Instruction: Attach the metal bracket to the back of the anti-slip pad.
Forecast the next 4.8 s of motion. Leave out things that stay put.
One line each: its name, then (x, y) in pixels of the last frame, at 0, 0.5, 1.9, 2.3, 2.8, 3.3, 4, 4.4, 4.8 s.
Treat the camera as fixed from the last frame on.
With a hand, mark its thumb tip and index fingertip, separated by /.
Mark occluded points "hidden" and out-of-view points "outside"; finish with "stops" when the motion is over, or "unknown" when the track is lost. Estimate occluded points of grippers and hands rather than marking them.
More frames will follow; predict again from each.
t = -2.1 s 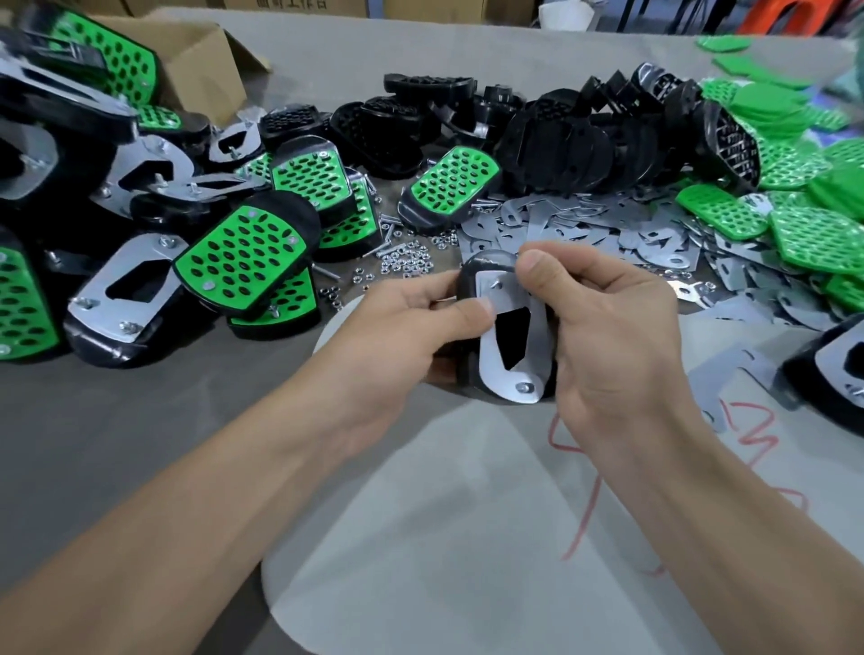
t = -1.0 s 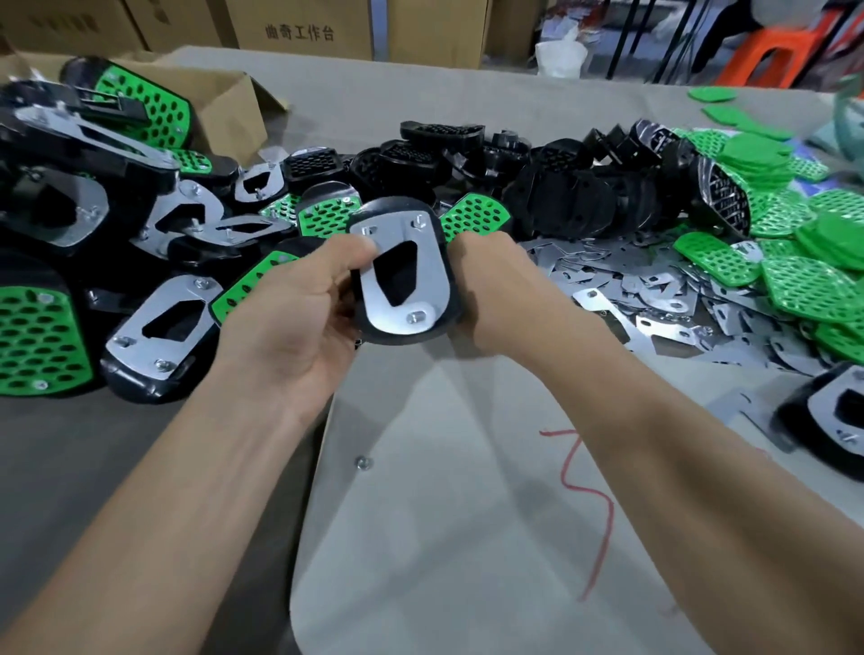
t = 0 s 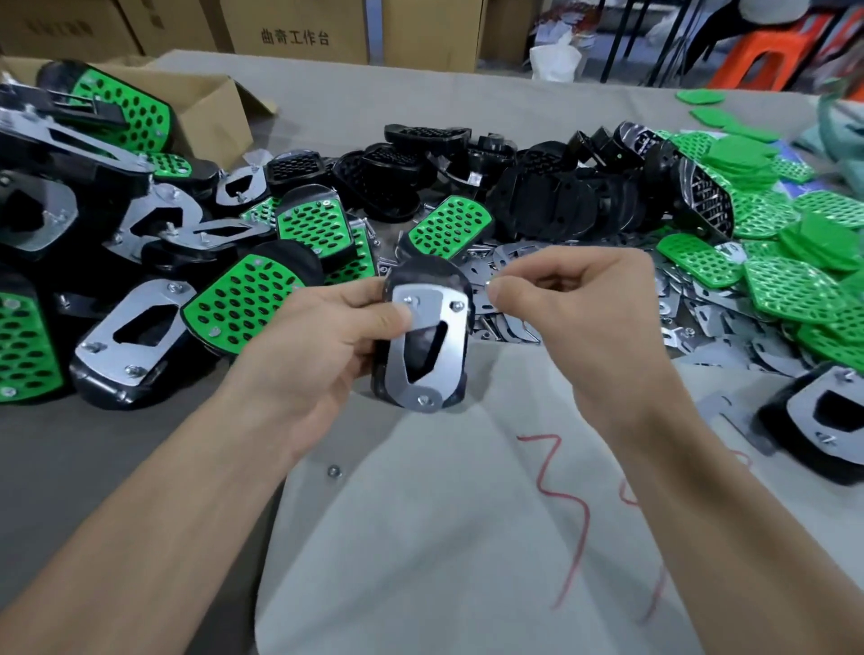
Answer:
black and green anti-slip pad with metal bracket: (425, 335) (447, 345) (446, 347) (449, 345) (448, 343) (449, 345) (451, 346) (446, 345) (443, 342)
small metal nut: (489, 286) (456, 312) (454, 312) (455, 314) (454, 316) (457, 318) (461, 318) (449, 315) (445, 310)
left hand: (411, 320)/(431, 299) (456, 335)/(469, 284) (463, 323)/(488, 267) (460, 327)/(483, 284) (457, 332)/(478, 286) (457, 333)/(482, 279) (453, 335)/(471, 277) (450, 327)/(462, 279) (453, 323)/(467, 274)
right hand: (490, 288)/(491, 279) (460, 307)/(460, 310) (474, 309)/(496, 343) (468, 309)/(484, 334) (465, 309)/(476, 327) (471, 312)/(488, 337) (494, 287)/(482, 313) (494, 335)/(465, 329) (495, 334)/(449, 303)

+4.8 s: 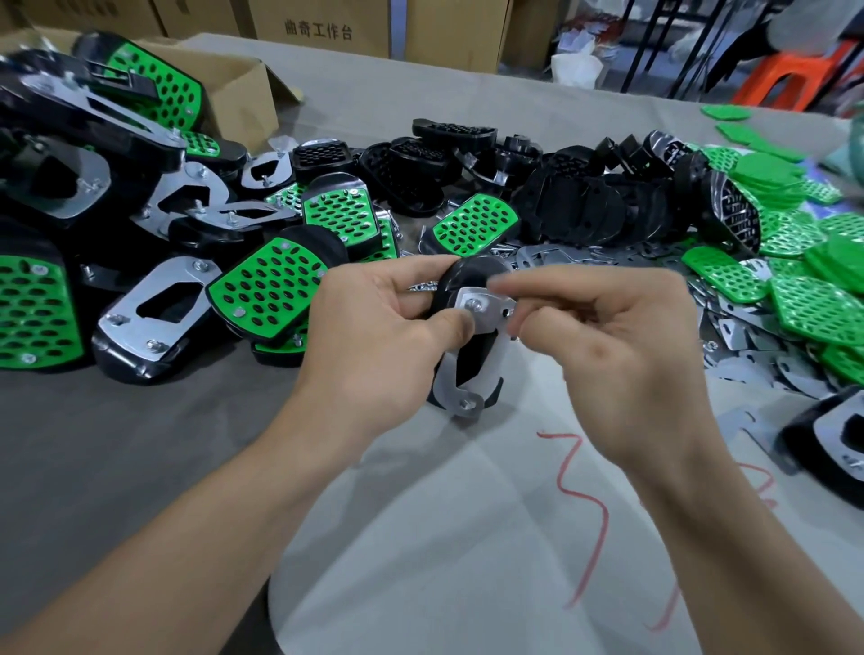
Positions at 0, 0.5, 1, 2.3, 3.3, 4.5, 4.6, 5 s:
black and green anti-slip pad with metal bracket: (471, 336) (466, 337) (468, 337) (481, 331) (481, 334) (483, 333) (483, 332) (490, 329)
left hand: (481, 318)/(503, 268) (474, 316)/(492, 254) (477, 315)/(503, 262) (486, 332)/(500, 241) (477, 336)/(492, 250) (482, 333)/(491, 239) (486, 331)/(497, 239) (481, 345)/(503, 239)
right hand: (526, 331)/(481, 296) (520, 352)/(468, 334) (516, 313)/(490, 304) (505, 289)/(522, 350) (497, 303)/(512, 329) (498, 311)/(503, 320) (503, 308)/(509, 325) (506, 300)/(507, 333)

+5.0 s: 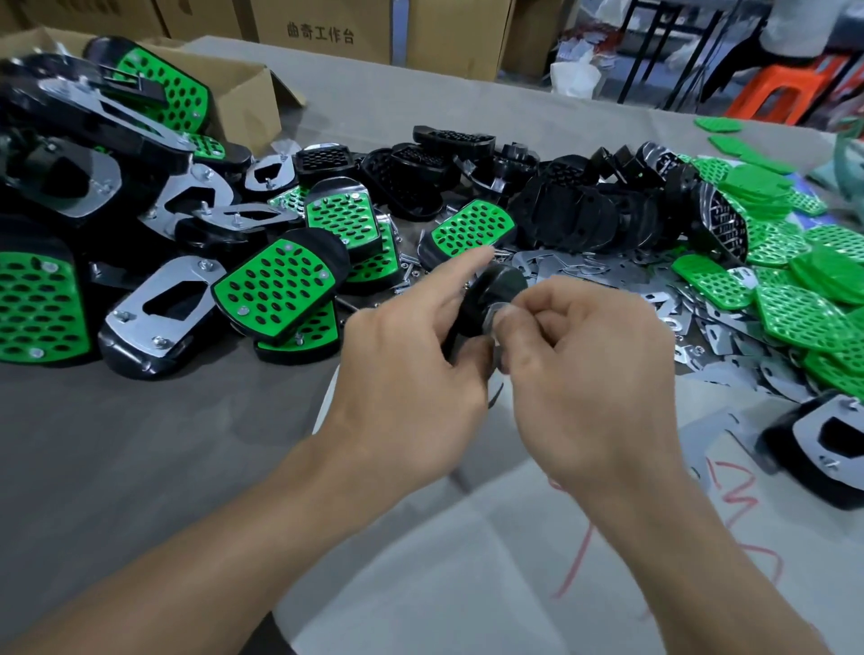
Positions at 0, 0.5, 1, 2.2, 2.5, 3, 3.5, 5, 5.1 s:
black and green anti-slip pad with metal bracket: (487, 331) (494, 327) (498, 327) (468, 260) (428, 225) (432, 226) (460, 253) (462, 276) (462, 276)
small metal nut: hidden hidden hidden (449, 220) (405, 185) (415, 186) (461, 221) (464, 241) (464, 241)
left hand: (478, 345)/(500, 245) (485, 345)/(516, 247) (485, 337)/(518, 235) (452, 312)/(469, 295) (418, 283)/(430, 258) (422, 292)/(426, 254) (448, 324)/(461, 274) (460, 334)/(463, 296) (459, 334)/(462, 295)
right hand: (503, 303)/(503, 335) (516, 313)/(523, 354) (515, 312)/(524, 354) (542, 268)/(510, 284) (464, 308)/(439, 316) (460, 292)/(451, 293) (471, 309)/(466, 311) (476, 329)/(484, 338) (480, 326)/(488, 342)

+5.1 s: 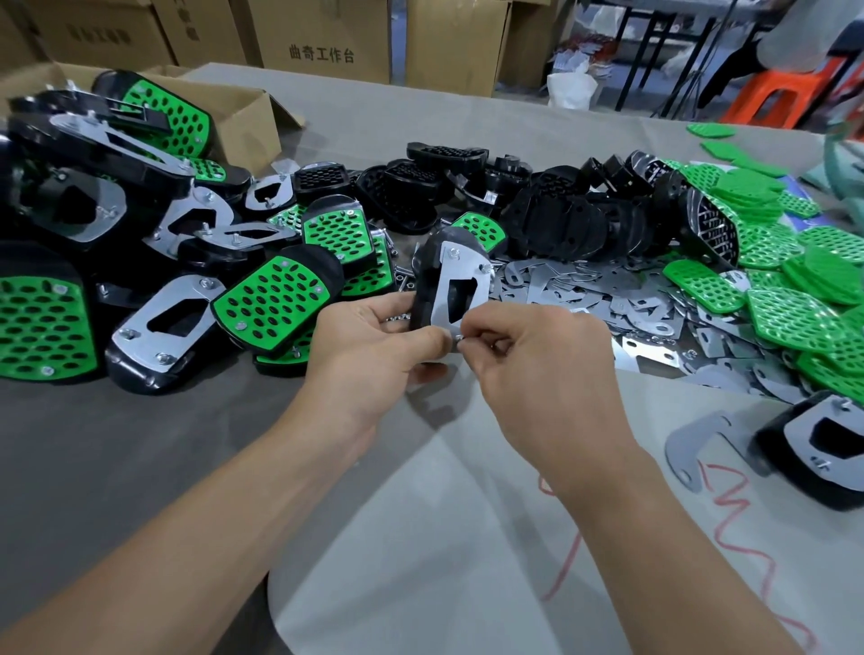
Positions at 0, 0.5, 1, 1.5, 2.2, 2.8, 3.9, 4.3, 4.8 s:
black and green anti-slip pad with metal bracket: (451, 288) (459, 287) (449, 276) (445, 277) (464, 281) (457, 273) (475, 262) (485, 272) (474, 264)
small metal nut: (452, 254) (463, 254) (445, 241) (433, 240) (468, 253) (460, 243) hidden hidden hidden
small metal nut: (458, 338) (459, 336) (452, 328) (451, 320) (462, 337) (458, 327) hidden hidden (463, 327)
left hand: (450, 344)/(452, 306) (458, 346)/(472, 302) (444, 333)/(445, 301) (439, 327)/(438, 297) (464, 340)/(476, 297) (452, 333)/(461, 295) (451, 332)/(468, 268) (455, 342)/(471, 271) (446, 331)/(465, 269)
right hand: (469, 335)/(477, 351) (466, 317)/(492, 370) (485, 339)/(447, 325) (491, 340)/(473, 352) (475, 337)/(464, 338) (464, 328)/(469, 345) (471, 329)/(464, 353) (472, 341)/(455, 363) (465, 330)/(474, 347)

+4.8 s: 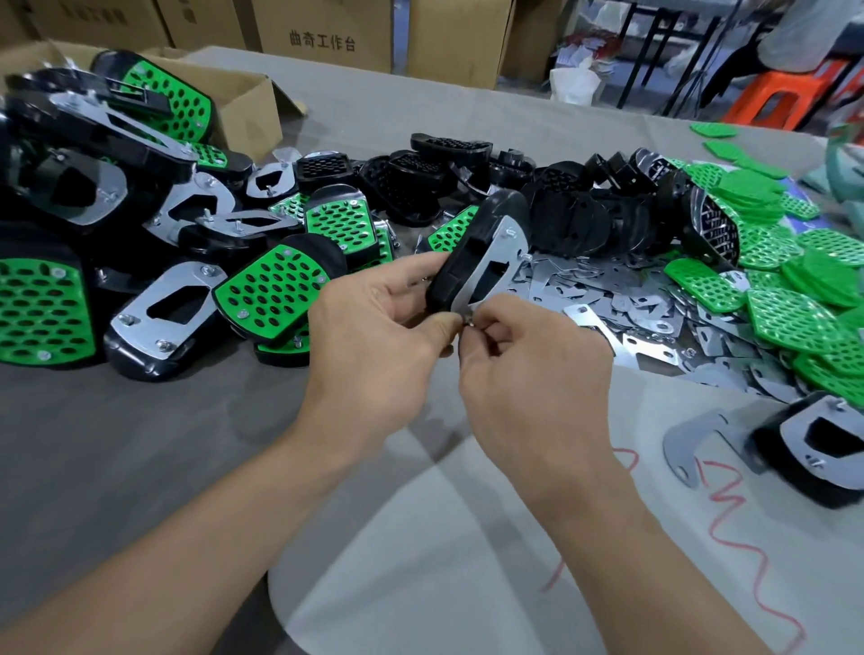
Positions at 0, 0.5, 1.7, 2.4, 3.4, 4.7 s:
black and green anti-slip pad with metal bracket: (481, 257) (493, 260) (481, 288) (483, 315) (484, 314) (450, 360)
small metal nut: (467, 320) hidden hidden (463, 350) hidden (468, 423)
left hand: (450, 324)/(471, 261) (451, 327)/(477, 256) (461, 336)/(464, 282) (451, 342)/(452, 297) (460, 343)/(461, 296) (470, 340)/(468, 278)
right hand: (469, 323)/(478, 340) (478, 334)/(482, 360) (479, 334)/(476, 370) (532, 319)/(528, 333) (534, 324)/(530, 337) (507, 328)/(507, 348)

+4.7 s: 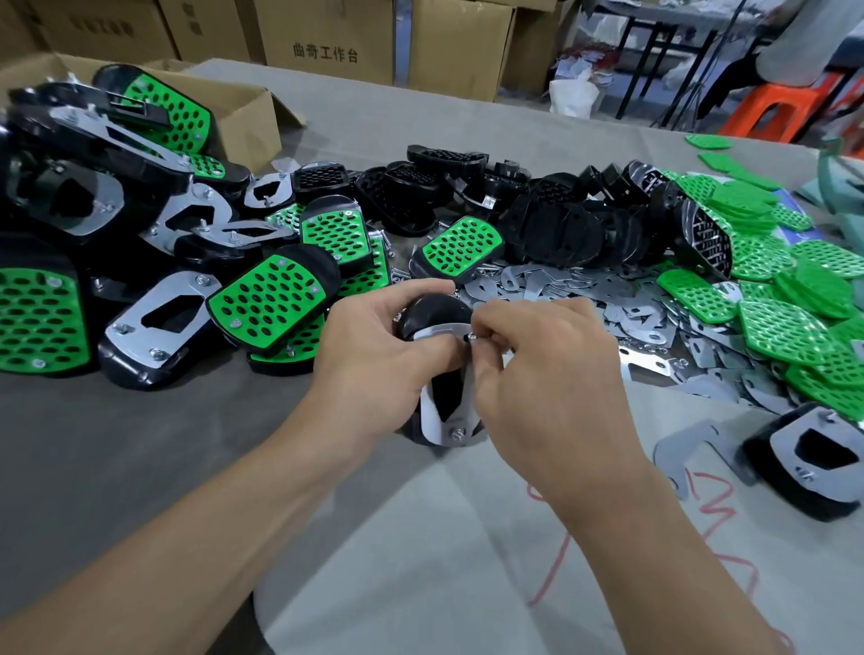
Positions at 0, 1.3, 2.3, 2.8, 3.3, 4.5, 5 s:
black and green anti-slip pad with metal bracket: (440, 370) (426, 357) (415, 343) (415, 349) (421, 354) (419, 327) (388, 259)
small metal nut: (458, 434) (440, 415) (435, 397) (431, 408) (431, 415) hidden hidden
left hand: (459, 350)/(458, 289) (436, 334)/(428, 279) (419, 317)/(414, 270) (426, 329)/(422, 273) (433, 326)/(429, 270) (427, 307)/(422, 246) (333, 239)/(388, 256)
right hand: (497, 339)/(496, 359) (474, 350)/(450, 325) (459, 359)/(431, 295) (453, 365)/(424, 305) (468, 324)/(458, 299) (437, 347)/(432, 317) (458, 291)/(410, 238)

